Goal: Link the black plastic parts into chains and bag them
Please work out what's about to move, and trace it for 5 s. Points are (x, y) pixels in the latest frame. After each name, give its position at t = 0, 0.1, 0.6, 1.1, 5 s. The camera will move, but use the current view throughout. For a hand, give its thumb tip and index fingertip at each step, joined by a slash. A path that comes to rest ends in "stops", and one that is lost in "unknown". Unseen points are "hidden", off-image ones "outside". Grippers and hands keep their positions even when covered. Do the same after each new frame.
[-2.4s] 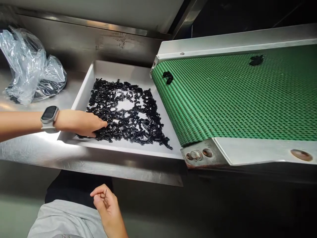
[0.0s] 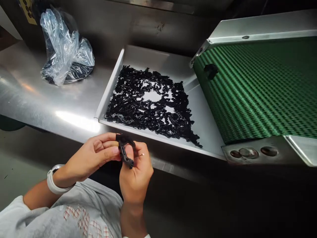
black plastic part: (125, 149) (118, 148) (107, 153) (101, 152) (108, 154)
thin metal pick tool: (141, 155) (138, 157) (136, 158) (134, 163) hidden
left hand: (125, 149)/(124, 142) (118, 144)/(120, 143) (104, 151)/(108, 153) (98, 149)/(103, 152) (108, 163)/(104, 168)
right hand: (126, 143)/(123, 149) (122, 146)/(121, 150) (119, 151)/(118, 157) (118, 163)/(125, 174) unknown

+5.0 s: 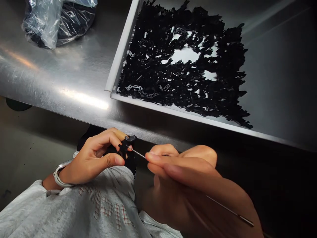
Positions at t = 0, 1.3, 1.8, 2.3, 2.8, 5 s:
black plastic part: (126, 144) (128, 145) (130, 146) (131, 146) (133, 146) (127, 152)
thin metal pick tool: hidden (192, 177) (199, 179) (202, 183) hidden hidden
left hand: (128, 157)/(121, 160) (130, 153)/(124, 158) (130, 156)/(125, 158) (130, 158)/(123, 158) (132, 160)/(127, 159) (118, 166)/(127, 165)

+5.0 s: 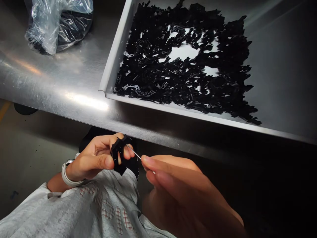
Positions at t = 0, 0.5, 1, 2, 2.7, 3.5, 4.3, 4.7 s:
black plastic part: (120, 149) (120, 149) (123, 150) (121, 148) (121, 146) (117, 136) (122, 149) (123, 150)
thin metal pick tool: hidden (136, 153) (178, 191) (170, 189) (168, 186) (140, 151) (153, 140) (156, 145)
left hand: (110, 163)/(120, 163) (117, 165)/(119, 163) (124, 165)/(116, 166) (123, 161)/(116, 160) (120, 160)/(116, 159) (115, 146)/(114, 152) (117, 155)/(119, 165) (115, 156)/(112, 166)

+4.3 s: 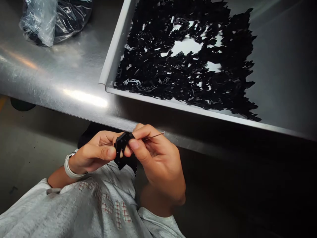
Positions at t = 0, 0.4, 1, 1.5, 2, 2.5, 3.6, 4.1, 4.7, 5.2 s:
black plastic part: (122, 144) (124, 146) (131, 155) (133, 150) (135, 149) (133, 145) (132, 141) (132, 137) (132, 138) (132, 135)
thin metal pick tool: (155, 136) (158, 140) (170, 147) (165, 147) (169, 140) (161, 137) (163, 134) (157, 134) (157, 136) (155, 135)
left hand: (117, 150)/(119, 160) (115, 151)/(112, 162) (123, 166)/(119, 169) (129, 160)/(123, 160) (131, 152)/(117, 152) (135, 150)/(126, 148) (133, 151)/(131, 141) (128, 142)/(130, 138) (127, 136)/(129, 138) (131, 131)/(128, 137)
right hand: (126, 137)/(128, 146) (128, 140)/(129, 147) (144, 144)/(140, 153) (143, 146)/(138, 151) (144, 143)/(141, 147) (140, 137)/(137, 141) (146, 125)/(136, 131) (146, 126)/(135, 134) (146, 131)/(138, 135) (144, 128)/(137, 134)

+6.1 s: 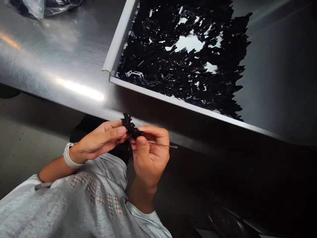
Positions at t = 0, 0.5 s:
thin metal pick tool: (161, 145) (161, 169)
left hand: (131, 128)/(126, 137) (134, 131)/(136, 135)
right hand: (137, 133)/(139, 130) (130, 141)/(139, 133)

